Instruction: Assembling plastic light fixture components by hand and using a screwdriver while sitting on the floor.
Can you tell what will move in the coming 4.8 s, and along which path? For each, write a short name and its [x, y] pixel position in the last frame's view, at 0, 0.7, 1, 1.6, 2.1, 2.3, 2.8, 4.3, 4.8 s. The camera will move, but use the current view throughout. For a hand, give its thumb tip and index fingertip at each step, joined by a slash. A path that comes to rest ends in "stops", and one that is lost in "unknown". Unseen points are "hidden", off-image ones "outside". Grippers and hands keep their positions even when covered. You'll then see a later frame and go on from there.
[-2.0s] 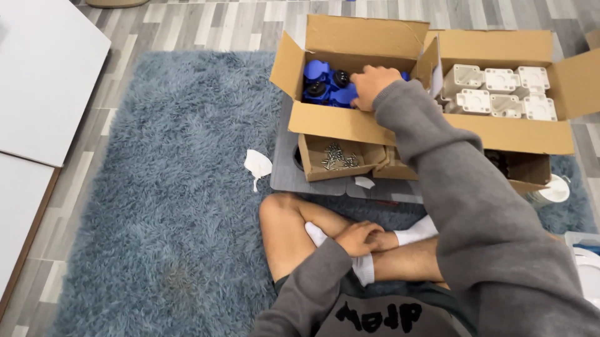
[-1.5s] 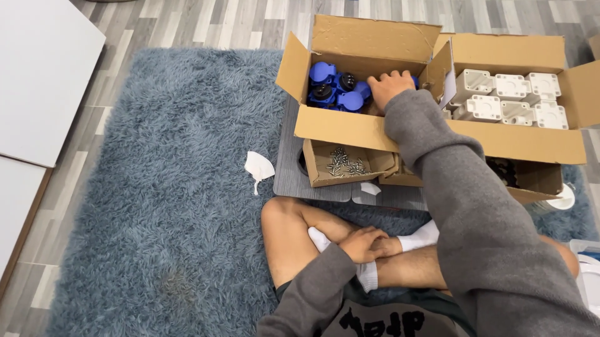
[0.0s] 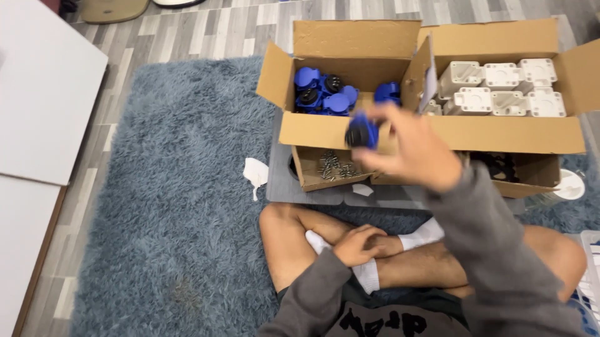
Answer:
blue socket with black core: [362, 132] [390, 227] [394, 214] [400, 209] [398, 209] [397, 209] [397, 208] [404, 209] [403, 211]
black rubber gasket: hidden hidden hidden hidden hidden hidden hidden [412, 227] [406, 205]
left hand: [379, 249]/[384, 236] [399, 249]/[389, 215] [395, 233]/[397, 207] [400, 227]/[402, 200] [398, 226]/[399, 201] [397, 225]/[399, 201] [396, 224]/[397, 199] [399, 223]/[404, 222] [391, 213]/[399, 213]
right hand: [360, 152]/[367, 117] [425, 236]/[425, 210] [514, 172]/[506, 178] [480, 167]/[478, 167] [507, 176]/[498, 169] [523, 181]/[516, 176] [534, 194]/[543, 184] [421, 222]/[419, 220] [417, 213]/[417, 211]

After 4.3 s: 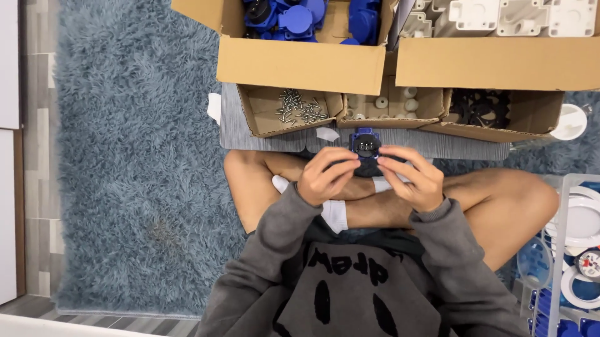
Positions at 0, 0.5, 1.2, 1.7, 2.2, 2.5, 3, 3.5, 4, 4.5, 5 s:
blue socket with black core: [366, 144] [366, 144] [365, 148] [366, 148] [365, 147] [364, 148] [365, 151] [364, 150] [361, 167] [340, 206] [338, 196]
black rubber gasket: [367, 167] [366, 140] [365, 144] [366, 146] [365, 145] [364, 146] [363, 149] [364, 149] [362, 166] [340, 206] [337, 196]
white plastic housing box: outside outside outside outside outside outside outside outside outside outside [504, 134]
left hand: [353, 163]/[358, 162] [350, 150]/[357, 150] [353, 155]/[356, 153] [355, 163]/[355, 161] [360, 162]/[351, 147] [362, 164]/[349, 144] [364, 165]/[351, 144] [364, 167]/[349, 145] [359, 185]/[355, 145] [347, 223]/[335, 192] [342, 215]/[339, 177]
right hand: [380, 160]/[377, 158] [378, 148]/[377, 147] [380, 154]/[377, 154] [380, 158]/[376, 157] [378, 158]/[374, 158] [378, 157]/[375, 157] [376, 161]/[375, 162] [375, 164]/[374, 163] [464, 28]/[477, 2] outside [534, 135]/[540, 112]

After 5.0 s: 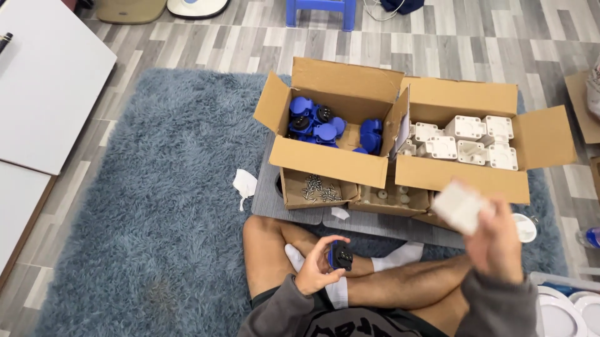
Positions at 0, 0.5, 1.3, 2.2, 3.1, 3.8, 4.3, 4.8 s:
blue socket with black core: [339, 256] [345, 252] [353, 264] [338, 263] [338, 266] [334, 263] [339, 267] [353, 279]
white plastic housing box: [459, 208] [374, 256] [367, 261] [341, 252] [342, 257] [340, 255] [342, 258] [352, 265]
small white plastic plug: hidden hidden hidden hidden hidden [357, 253] [359, 260] [368, 263]
left hand: [341, 274]/[341, 239] [348, 273]/[339, 234] [352, 285]/[353, 246] [344, 271]/[343, 241] [346, 274]/[343, 243] [341, 270]/[345, 240] [348, 274]/[346, 246] [362, 287]/[350, 252]
right hand: [483, 217]/[486, 203] [372, 283]/[378, 234] [359, 284]/[358, 242] [392, 222]/[387, 198] [383, 201]/[383, 193] [363, 262]/[358, 252] [366, 268]/[362, 261] [369, 268]/[365, 269]

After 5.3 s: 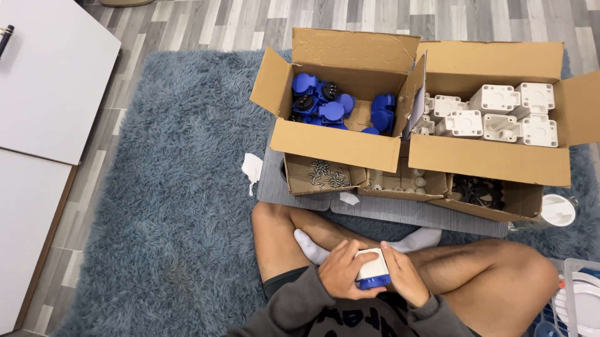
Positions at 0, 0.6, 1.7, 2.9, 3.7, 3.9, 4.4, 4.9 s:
blue socket with black core: [373, 280] [367, 250] [379, 219] stops
white plastic housing box: [371, 265] [369, 237] [373, 216] stops
orange-handled screwdriver: hidden hidden [408, 241] [489, 307] [431, 243] [402, 214] [355, 187] [403, 212]
left hand: [382, 287]/[374, 251] [374, 260]/[368, 227] [389, 232]/[377, 204] [373, 260]/[372, 243] [366, 259]/[365, 241] [368, 259]/[365, 242] [367, 261]/[365, 244] [366, 252]/[367, 241]
right hand: [385, 248]/[378, 262] [374, 240]/[374, 221] [408, 248]/[412, 238] outside [450, 256]/[496, 259] [415, 221]/[449, 223] [354, 190]/[369, 182] [413, 220]/[441, 220]

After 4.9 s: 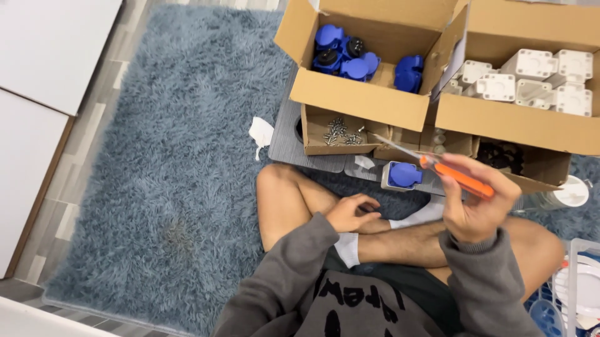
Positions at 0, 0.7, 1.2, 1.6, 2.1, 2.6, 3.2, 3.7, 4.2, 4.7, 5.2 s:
orange-handled screwdriver: [436, 166] [476, 213] [476, 219] [476, 217] [462, 218] [456, 221] [513, 213] [524, 145] [479, 135] [471, 131] [467, 134]
small metal screw: [362, 128] [371, 182] [373, 190] [367, 187] [363, 181] [364, 182] [392, 209] [444, 164] [431, 167] [423, 171] [427, 172]
left hand: [376, 217]/[377, 206] [358, 191]/[367, 174] [365, 195]/[368, 185] [359, 188]/[361, 180] [350, 179]/[354, 174] [355, 181]/[357, 176] [391, 219]/[388, 203] [415, 190]/[405, 162] [409, 185]/[402, 162] stops
right hand: [445, 175]/[480, 173] [517, 228]/[552, 224] [513, 232]/[547, 226] [514, 230]/[547, 224] [491, 233]/[525, 230] [472, 239]/[517, 234] [551, 218]/outside [535, 131]/outside [491, 141]/[528, 87] [453, 113]/[497, 75] [472, 145]/[481, 87]

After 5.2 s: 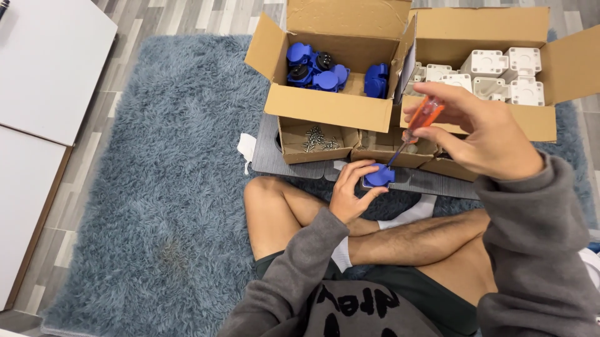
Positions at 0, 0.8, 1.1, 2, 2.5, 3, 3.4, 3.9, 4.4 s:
right hand: [422, 138]/[418, 88] [424, 143]/[410, 90] [401, 133]/[413, 89] [402, 131]/[411, 95] [419, 140]/[413, 85] [394, 121]/[420, 89] [431, 142]/[406, 94] [390, 119]/[415, 81] [427, 143]/[414, 87]

